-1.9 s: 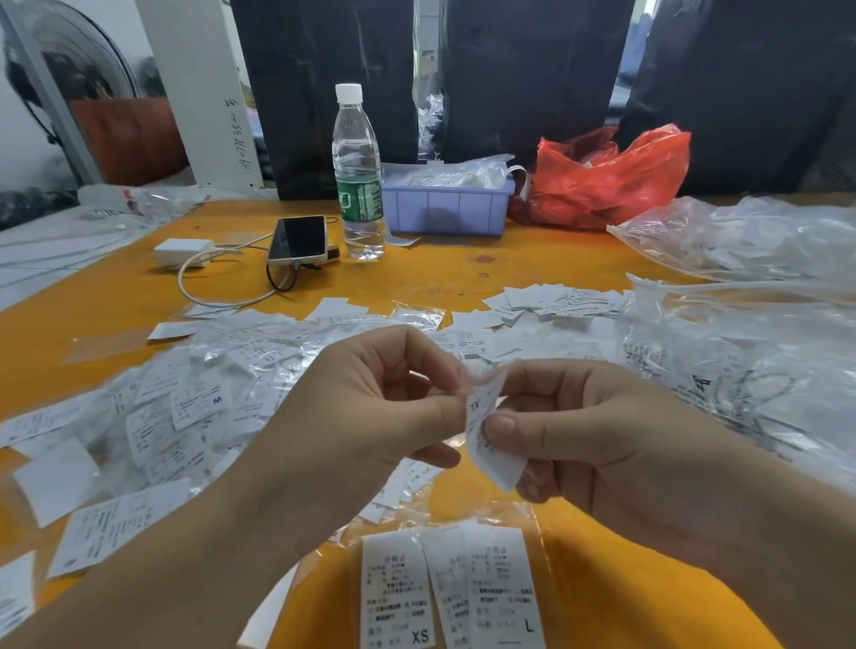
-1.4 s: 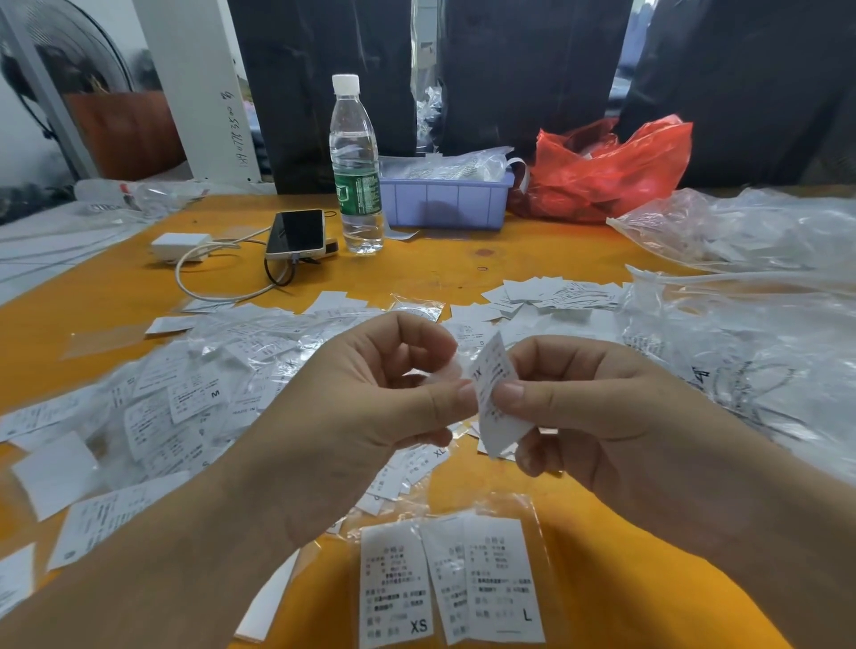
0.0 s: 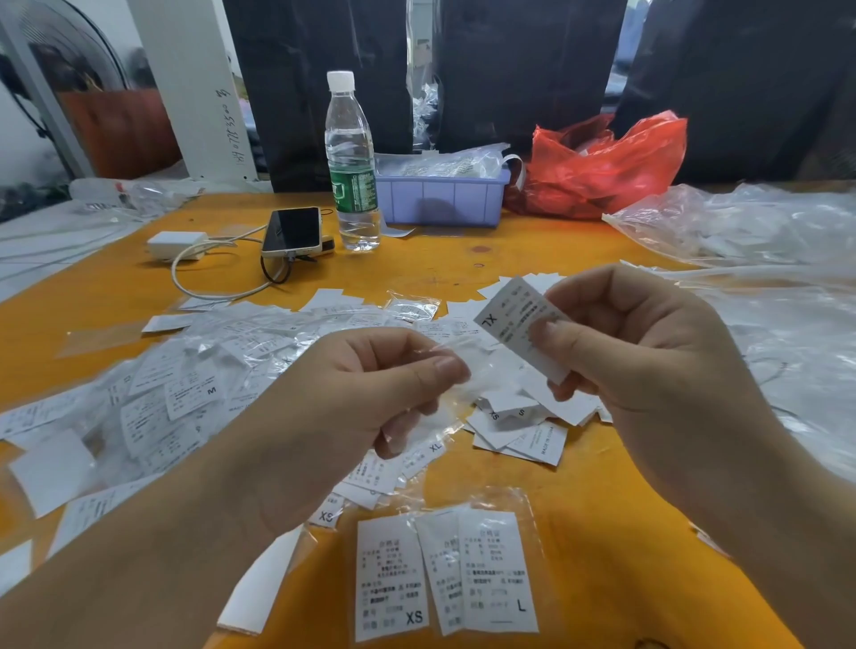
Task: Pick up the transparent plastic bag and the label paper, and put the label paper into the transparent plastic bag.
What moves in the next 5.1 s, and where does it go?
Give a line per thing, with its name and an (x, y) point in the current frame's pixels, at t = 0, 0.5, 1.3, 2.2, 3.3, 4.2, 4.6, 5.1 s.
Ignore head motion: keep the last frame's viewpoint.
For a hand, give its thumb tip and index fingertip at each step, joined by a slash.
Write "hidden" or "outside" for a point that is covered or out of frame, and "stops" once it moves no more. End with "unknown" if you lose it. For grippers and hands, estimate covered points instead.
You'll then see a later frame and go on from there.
white XL label paper: (526, 328) (503, 361) (469, 368) (418, 370) (412, 394) hidden hidden hidden
small transparent plastic bag: (444, 388) (423, 373) (425, 360) (426, 370) (412, 388) hidden hidden hidden
white M label paper: hidden hidden hidden hidden hidden hidden (581, 409) (648, 409)
left hand: (466, 382)/(471, 391) (457, 369)/(452, 374) (454, 355)/(460, 361) (477, 389)/(465, 341) (403, 328)/(393, 314) (545, 396)/(568, 382) (594, 402)/(568, 380) (640, 382)/(632, 391)
right hand: (521, 332)/(536, 327) (514, 365)/(512, 364) (501, 379)/(492, 383) (477, 394)/(459, 394) (491, 401)/(490, 397) (660, 352)/(601, 323) (730, 390)/(719, 411) (771, 408)/(726, 390)

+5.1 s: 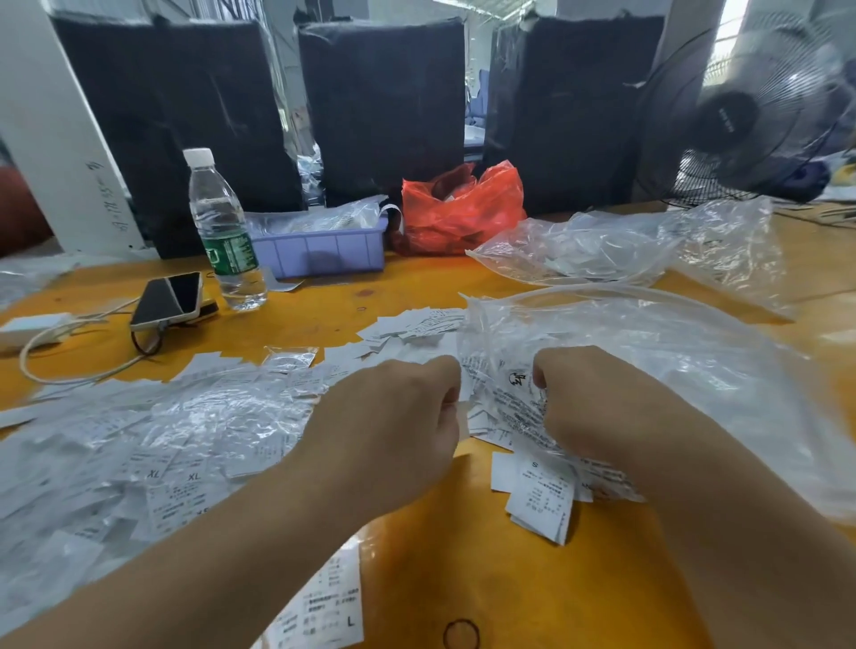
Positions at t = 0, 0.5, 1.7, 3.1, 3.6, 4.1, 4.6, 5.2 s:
white M label paper: (461, 419) (461, 426) (278, 467) (340, 369) (328, 379) (348, 403) (321, 396) (322, 400)
small transparent plastic bag: hidden hidden (289, 384) (236, 455) (254, 445) (271, 436) (293, 446) (297, 446)
left hand: (453, 397)/(448, 406) (452, 383)/(471, 381) (307, 428)/(297, 451) (243, 431)/(216, 450) (297, 422)/(289, 419) (294, 437)/(279, 376) (323, 460)/(314, 387) (326, 465)/(324, 393)
right hand: (568, 399)/(541, 390) (540, 351)/(492, 305) (294, 413)/(292, 409) (341, 402)/(353, 414) (311, 430)/(328, 421) (343, 408)/(330, 379) (299, 429)/(313, 380) (321, 406)/(325, 402)

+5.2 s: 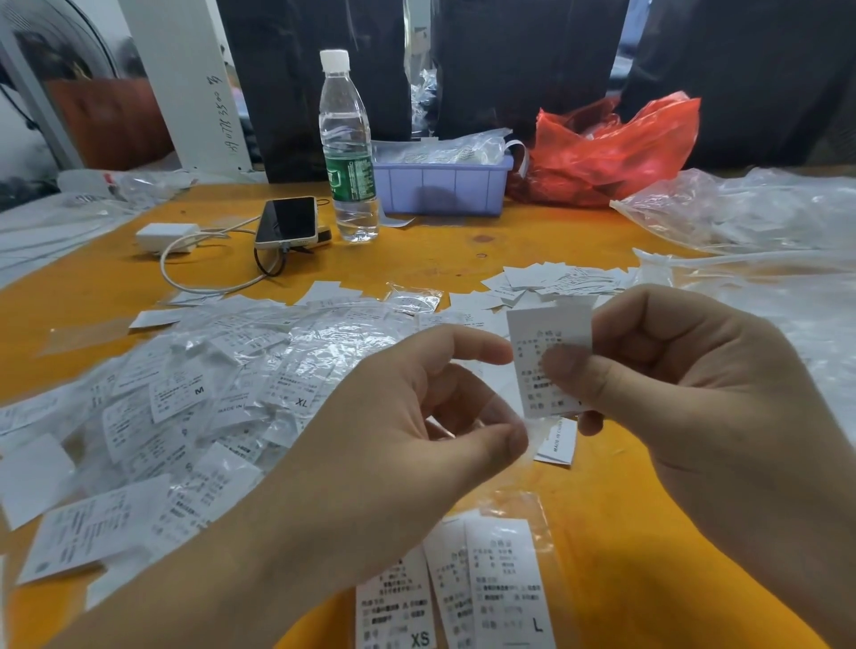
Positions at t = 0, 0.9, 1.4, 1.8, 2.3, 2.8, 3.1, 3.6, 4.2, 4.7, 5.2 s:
white M label paper: (552, 359) (570, 330) (550, 361) (556, 359) (560, 350) (559, 352) (552, 357) (569, 328) (527, 375) (542, 374) (570, 325)
small transparent plastic bag: (495, 408) (473, 408) (477, 417) (485, 442) (484, 454) (490, 447) (489, 446) (463, 390) (460, 367) (491, 445) (495, 412)
left hand: (534, 439)/(534, 349) (504, 410)/(502, 341) (516, 423)/(513, 352) (525, 418)/(520, 388) (530, 439)/(527, 388) (544, 438)/(520, 401) (547, 436)/(515, 395) (484, 385)/(484, 353) (484, 397)/(437, 352) (504, 413)/(515, 389) (520, 446)/(529, 384)
right hand: (549, 367)/(560, 363) (568, 350)/(535, 340) (555, 384)/(530, 378) (546, 369)/(557, 393) (551, 359)/(551, 371) (548, 361)/(557, 368) (552, 368)/(537, 358) (556, 350)/(531, 337) (537, 414)/(487, 400) (537, 401)/(503, 387) (556, 343)/(531, 335)

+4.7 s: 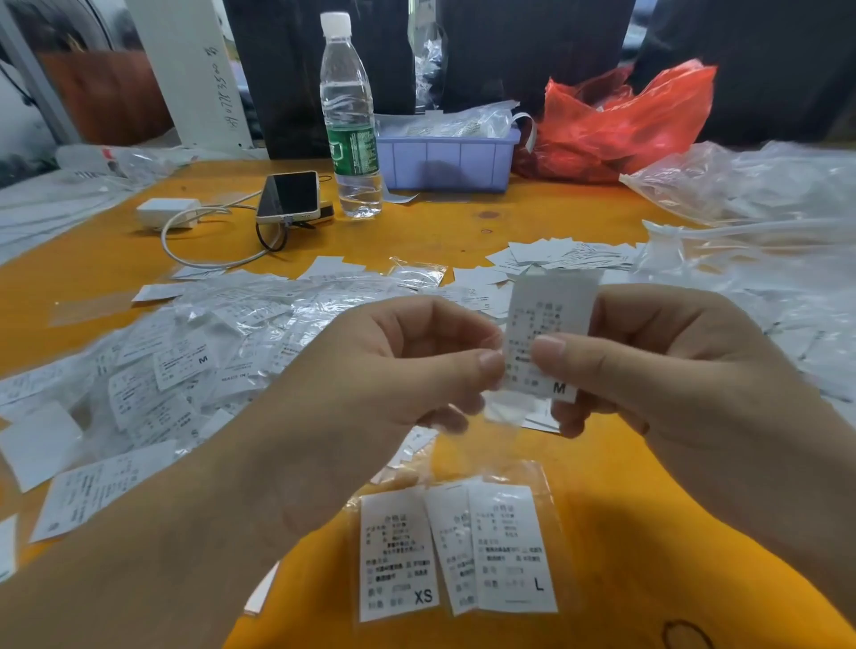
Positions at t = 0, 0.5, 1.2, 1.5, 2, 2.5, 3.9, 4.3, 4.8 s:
white M label paper: (548, 336) (578, 286) (564, 304) (555, 315) (573, 293) (548, 326) (464, 406) (459, 411) (443, 370)
small transparent plastic bag: (495, 408) (500, 374) (518, 408) (510, 413) (522, 405) (511, 418) (469, 399) (465, 404) (444, 360)
left hand: (509, 376)/(520, 353) (524, 408)/(535, 347) (537, 413)/(542, 396) (539, 404)/(531, 406) (546, 397)/(529, 389) (540, 390)/(523, 403) (508, 340)/(528, 373) (504, 346)/(519, 368) (425, 322)/(429, 319)
right hand: (543, 363)/(508, 350) (563, 305)/(538, 297) (547, 323)/(532, 326) (544, 335)/(523, 326) (557, 309)/(542, 312) (546, 346)/(514, 339) (525, 375)/(500, 375) (509, 403)/(504, 392) (531, 360)/(520, 342)

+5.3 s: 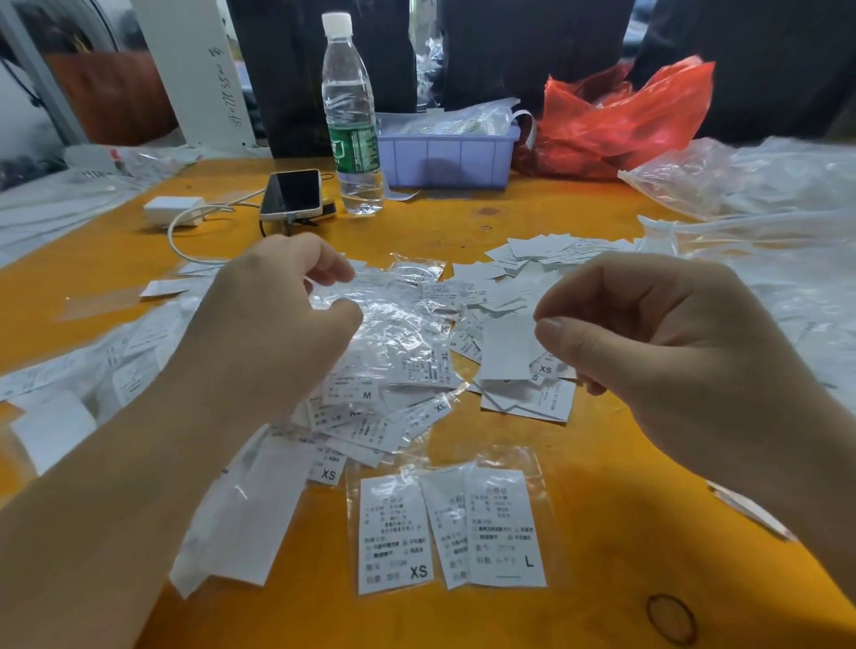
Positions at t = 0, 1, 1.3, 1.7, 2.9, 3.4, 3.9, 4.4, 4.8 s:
white S label paper: hidden (493, 364) (486, 330) (481, 342) hidden (613, 385) (713, 366) (716, 382) (705, 376)
left hand: (353, 297)/(361, 268) (489, 363)/(488, 337) (481, 331)/(480, 344) (482, 336)/(481, 354) unknown
right hand: (541, 327)/(533, 337) (510, 355)/(507, 373) (520, 323)/(512, 339) (512, 332)/(531, 368) unknown

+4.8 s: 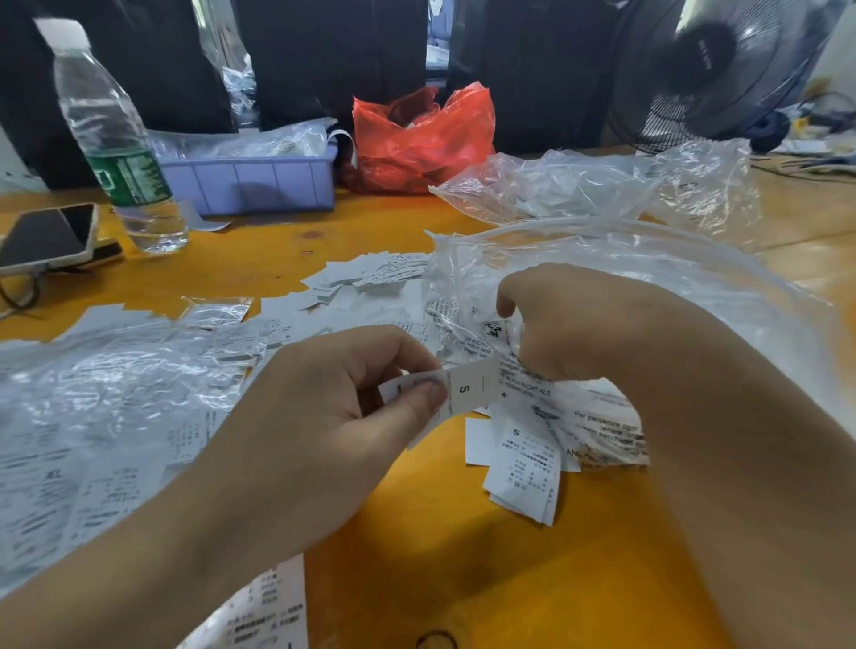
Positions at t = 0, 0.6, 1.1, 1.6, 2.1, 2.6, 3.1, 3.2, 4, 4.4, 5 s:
white S label paper: (444, 393) (415, 379) (419, 378) (414, 384) (369, 357) (215, 355) (120, 409) (125, 409) (164, 408) (288, 334) (258, 299)
small transparent plastic bag: hidden hidden hidden hidden (445, 295) (245, 416) (200, 439) (208, 434) (255, 428) (256, 434) (187, 414)
left hand: (444, 392)/(453, 390) (439, 358)/(431, 374) (422, 369)/(440, 365) (428, 372)/(432, 375) (381, 337)/(392, 349) (197, 395)/(290, 371) (205, 391)/(245, 401) (196, 377)/(236, 393) (225, 392)/(260, 423) (229, 406)/(258, 425) (154, 381)/(181, 386)
right hand: (545, 338)/(507, 317) (537, 356)/(500, 337) (534, 300)/(487, 272) (537, 314)/(498, 304) (446, 284)/(424, 239) (260, 430)/(233, 358) (213, 422)/(231, 356) (201, 422)/(228, 380) (220, 371)/(207, 387) (296, 341)/(289, 339) (251, 308)/(232, 294)

